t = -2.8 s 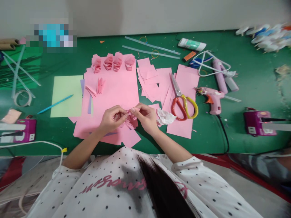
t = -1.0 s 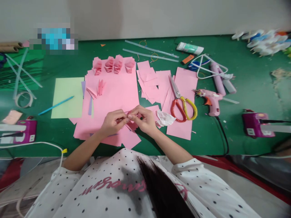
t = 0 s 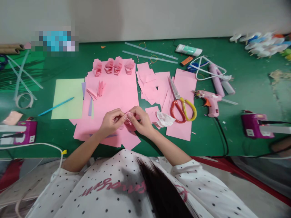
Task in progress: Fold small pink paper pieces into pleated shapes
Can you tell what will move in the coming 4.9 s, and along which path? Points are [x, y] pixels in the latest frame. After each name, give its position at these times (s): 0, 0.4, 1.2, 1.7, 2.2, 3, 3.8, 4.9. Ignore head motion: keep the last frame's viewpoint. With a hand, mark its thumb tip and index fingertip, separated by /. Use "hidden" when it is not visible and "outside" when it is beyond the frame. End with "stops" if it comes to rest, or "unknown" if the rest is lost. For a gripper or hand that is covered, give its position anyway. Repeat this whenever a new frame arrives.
small pink folded paper piece: [127, 114] [127, 115] [136, 109] [130, 116] hidden hidden hidden hidden
small pink paper square: hidden hidden hidden hidden [123, 108] [123, 110] [117, 107] [114, 104]
bunch of folded pink paper pieces: [130, 125] [130, 125] [130, 125] [130, 125] [130, 125] [130, 125] [128, 122] [131, 115]
left hand: [127, 116]/[123, 123] [128, 118]/[124, 123] [119, 107]/[117, 111] [126, 114]/[124, 103] [124, 113]/[123, 101] [118, 106]/[120, 105] [115, 104]/[113, 108] [113, 102]/[111, 107]
right hand: [128, 115]/[130, 119] [128, 115]/[131, 120] [141, 107]/[145, 113] [131, 117]/[137, 123] [132, 111]/[130, 109] [135, 109]/[130, 109] [118, 135]/[119, 115] [134, 108]/[132, 102]

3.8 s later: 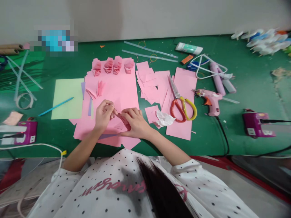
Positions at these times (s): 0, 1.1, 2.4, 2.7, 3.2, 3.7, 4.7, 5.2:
small pink paper square: [117, 107] [113, 104] [125, 113] [126, 112] [125, 115] [126, 116] [127, 112] [127, 111]
bunch of folded pink paper pieces: [127, 122] [130, 115] [131, 119] stops
left hand: [115, 104]/[113, 107] [112, 102]/[110, 106] [124, 114]/[122, 119] [126, 117]/[123, 119] [128, 117]/[123, 119] [128, 119]/[126, 120] [124, 115]/[123, 118] [124, 115]/[122, 117]
right hand: [118, 135]/[119, 115] [134, 108]/[131, 101] [129, 114]/[130, 115] [129, 113]/[130, 114] [128, 118]/[129, 116] [128, 119]/[126, 117] [129, 111]/[130, 116] [128, 111]/[129, 115]

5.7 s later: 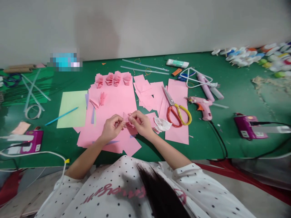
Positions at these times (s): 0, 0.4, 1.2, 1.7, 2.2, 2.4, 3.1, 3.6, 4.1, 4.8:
right hand: [129, 117]/[131, 122] [129, 117]/[131, 122] [127, 119]/[130, 121] [129, 116]/[133, 121] [127, 118]/[129, 121] [127, 119]/[128, 121] [127, 119]/[129, 122] [128, 123]/[128, 125] [126, 126]/[124, 122] [129, 120]/[129, 120]

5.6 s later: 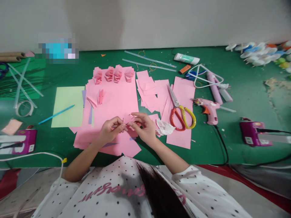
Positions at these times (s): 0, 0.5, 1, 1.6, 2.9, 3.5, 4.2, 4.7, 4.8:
right hand: [129, 124]/[130, 116] [127, 124]/[129, 126] [128, 123]/[130, 126] [128, 123]/[131, 127] [128, 125]/[130, 127] stops

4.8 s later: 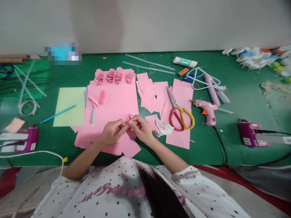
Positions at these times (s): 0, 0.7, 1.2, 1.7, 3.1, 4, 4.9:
small pink paper square: [128, 124] [127, 122] [127, 122] [121, 123] [121, 117] [127, 120] [128, 120]
left hand: [127, 127]/[124, 131] [125, 126]/[122, 128] [126, 125]/[122, 128] [125, 128]/[124, 119] [122, 120]/[122, 121] [127, 124]/[126, 129] [128, 125]/[125, 133]
right hand: [129, 122]/[129, 125] [130, 121]/[129, 119] [131, 121]/[128, 117] [134, 118]/[131, 119] [135, 118]/[135, 118] [131, 119]/[133, 116] [130, 121]/[131, 111]

